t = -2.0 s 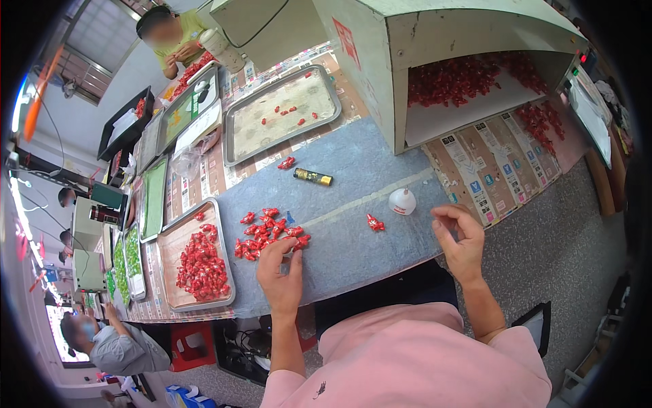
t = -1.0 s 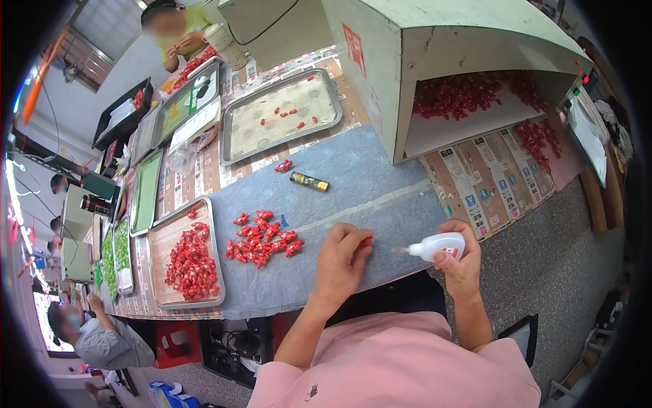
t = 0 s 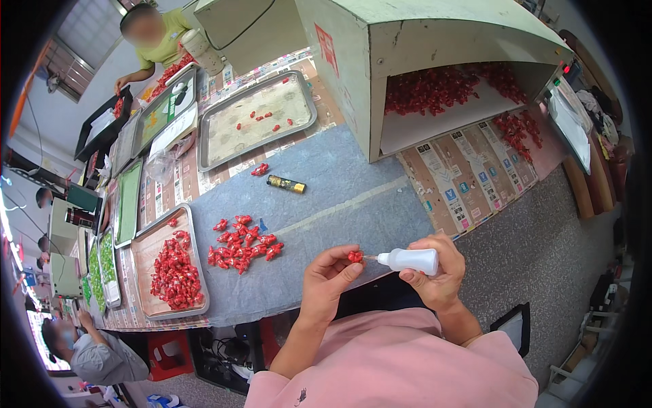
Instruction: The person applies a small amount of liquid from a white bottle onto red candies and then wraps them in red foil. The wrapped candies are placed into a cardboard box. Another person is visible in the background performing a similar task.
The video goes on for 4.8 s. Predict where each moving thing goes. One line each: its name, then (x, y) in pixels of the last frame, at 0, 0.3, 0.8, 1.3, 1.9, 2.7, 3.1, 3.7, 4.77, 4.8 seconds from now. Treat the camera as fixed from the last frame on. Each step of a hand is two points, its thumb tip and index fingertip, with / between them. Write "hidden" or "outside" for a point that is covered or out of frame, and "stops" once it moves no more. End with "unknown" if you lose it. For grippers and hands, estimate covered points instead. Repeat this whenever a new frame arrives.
white glue bottle: (412, 261) (412, 261) (413, 267) (411, 267) (415, 256) (376, 213) stops
red toy body: (356, 256) (355, 257) (355, 259) (354, 259) (354, 257) (346, 261) (347, 257) (359, 264) (368, 304) (369, 306)
small red toy part: hidden hidden hidden hidden hidden hidden hidden (381, 258) (375, 309) (376, 311)
left hand: (359, 267)/(355, 249) (360, 267)/(355, 250) (360, 269)/(354, 252) (359, 268)/(355, 253) (357, 268)/(353, 252) (348, 270)/(345, 253) (348, 266)/(345, 249) (349, 266)/(354, 253) (362, 309)/(358, 300) (362, 310)/(358, 302)
right hand: (397, 277)/(414, 247) (398, 273)/(415, 248) (397, 279)/(415, 254) (396, 280)/(414, 255) (401, 266)/(418, 245) (408, 200)/(410, 179) (422, 113)/(421, 109) (388, 260)/(386, 252) (380, 309)/(377, 303) (380, 311)/(378, 306)

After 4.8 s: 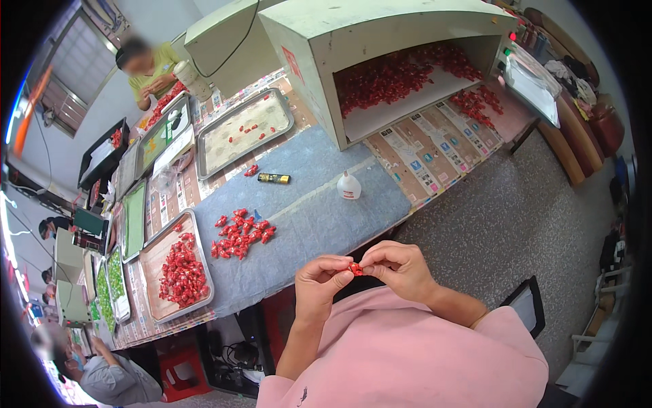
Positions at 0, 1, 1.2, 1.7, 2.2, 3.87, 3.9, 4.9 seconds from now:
red toy body: (354, 267) (339, 264) (332, 260) (322, 247) (321, 249) (320, 252) stops
small red toy part: (362, 271) (347, 268) (340, 264) (328, 247) (325, 247) (325, 250) stops
left hand: (350, 275)/(345, 265) (334, 275)/(325, 263) (329, 273)/(319, 261) (322, 261)/(311, 248) (323, 259)/(313, 247) (320, 263)/(310, 252) stops
right hand: (365, 271)/(363, 266) (355, 265)/(352, 262) (349, 263)/(346, 257) (338, 250)/(332, 242) (332, 249)/(328, 245) (330, 251)/(329, 248) stops

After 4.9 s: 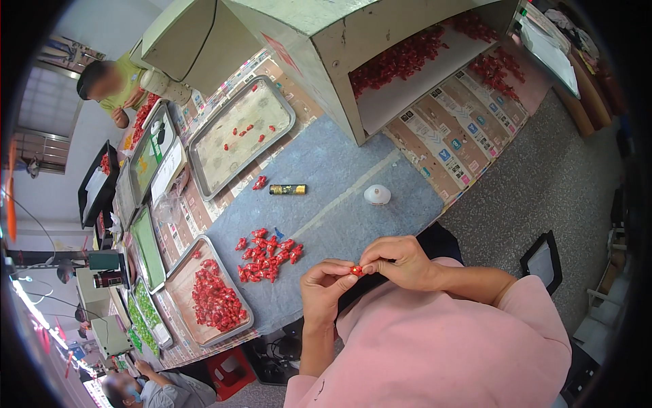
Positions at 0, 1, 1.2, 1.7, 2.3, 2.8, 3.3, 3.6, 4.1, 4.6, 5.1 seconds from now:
red toy body: (356, 270) (312, 266) (311, 266) (329, 270) (340, 271) (348, 270) (355, 266) (360, 267) (359, 267) (371, 266) (374, 270)
small red toy part: (361, 272) (316, 263) (315, 263) (335, 267) (346, 269) (374, 235) (382, 226) stops
left hand: (358, 279)/(346, 271) (314, 273)/(306, 264) (311, 274)/(303, 265) (332, 276)/(322, 263) (344, 279)/(337, 266) (347, 278)/(339, 265) (354, 273)/(348, 260) (358, 274)/(352, 259) (358, 276)/(352, 261) (368, 274)/(366, 259) (374, 276)/(373, 262)
right hand: (366, 269)/(364, 265) (381, 255)/(376, 251) (378, 259)/(373, 254) (343, 268)/(336, 260) (351, 267)/(348, 263) (383, 236)/(382, 229) (406, 109)/(400, 103) (382, 87)/(374, 83) (413, 145)/(410, 141) (387, 267)/(381, 257) (395, 271)/(384, 265)

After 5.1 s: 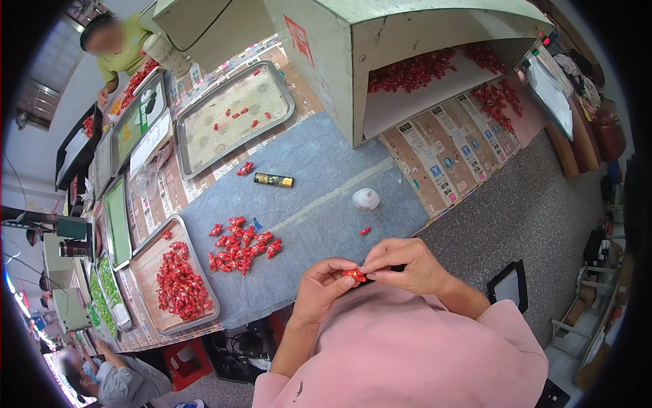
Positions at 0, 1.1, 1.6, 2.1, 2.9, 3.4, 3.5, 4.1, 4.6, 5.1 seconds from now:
red toy body: (354, 274) (348, 276) (347, 279) (351, 280) (309, 263) (271, 260) stops
small red toy part: (363, 277) (356, 277) (355, 279) (356, 281) (315, 261) (277, 258) (278, 262) (278, 262) (278, 262) hidden
left hand: (352, 281)/(352, 266) (348, 283)/(346, 270) (346, 286)/(342, 275) (351, 288)/(348, 278) (310, 268)/(305, 260) (268, 269)/(261, 261) (264, 269)/(257, 262) (337, 262)/(334, 254) (355, 280)/(354, 273) (318, 267)/(315, 262)
right hand: (374, 277)/(365, 270) (364, 278)/(364, 271) (366, 280)/(364, 275) (363, 281)/(367, 273) (372, 263)/(369, 257) (372, 262)/(372, 255) (379, 253)/(379, 247) (411, 181)/(412, 162) (418, 59)/(428, 43) (417, 54)/(423, 45)

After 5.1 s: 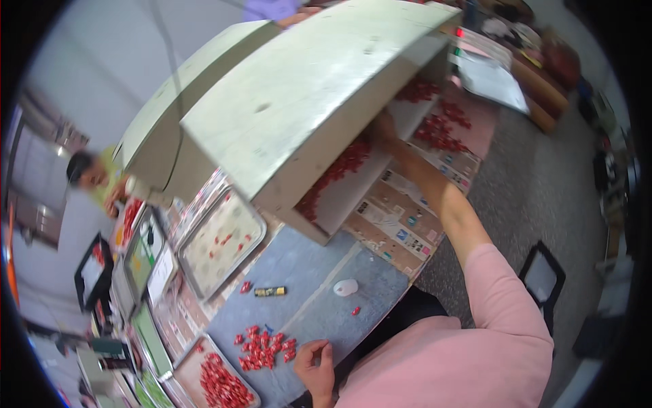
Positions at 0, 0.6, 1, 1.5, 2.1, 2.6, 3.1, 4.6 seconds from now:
left hand: (330, 346)/(325, 344) (318, 342)/(317, 341) (318, 340)/(316, 340) (319, 339)/(319, 339) (319, 338)/(319, 338) (320, 335)/(320, 336) (324, 335)/(324, 335) (267, 342)/(260, 337)
right hand: (359, 119)/(362, 107) (338, 118)/(339, 98) (326, 118)/(329, 93) (322, 118)/(321, 98) (328, 113)/(322, 96) (327, 111)/(327, 97) (352, 99)/(355, 85) (312, 350)/(296, 344)

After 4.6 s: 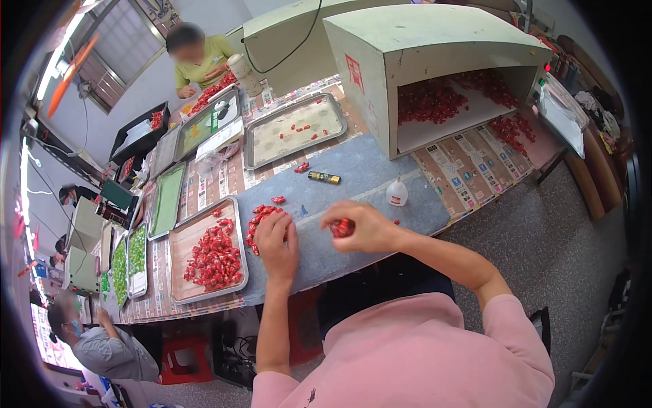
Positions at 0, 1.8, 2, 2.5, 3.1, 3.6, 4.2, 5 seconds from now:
white glue bottle: (397, 193) (397, 193) (412, 192) (432, 206) (436, 228) (426, 236) stops
handful of red toy bodies: (342, 227) (342, 209) stops
red toy body: hidden (326, 227) (326, 227) (330, 228) (379, 239) stops
left hand: (292, 226)/(289, 217) (330, 241)/(322, 220) (331, 242)/(325, 231) (328, 241)/(326, 227) (380, 249)/(378, 234) (383, 251)/(379, 238) stops
right hand: (338, 241)/(327, 229) (397, 207)/(400, 182) (407, 204)/(409, 180) (422, 217)/(435, 196) (427, 246)/(439, 225) (414, 254)/(428, 231) stops

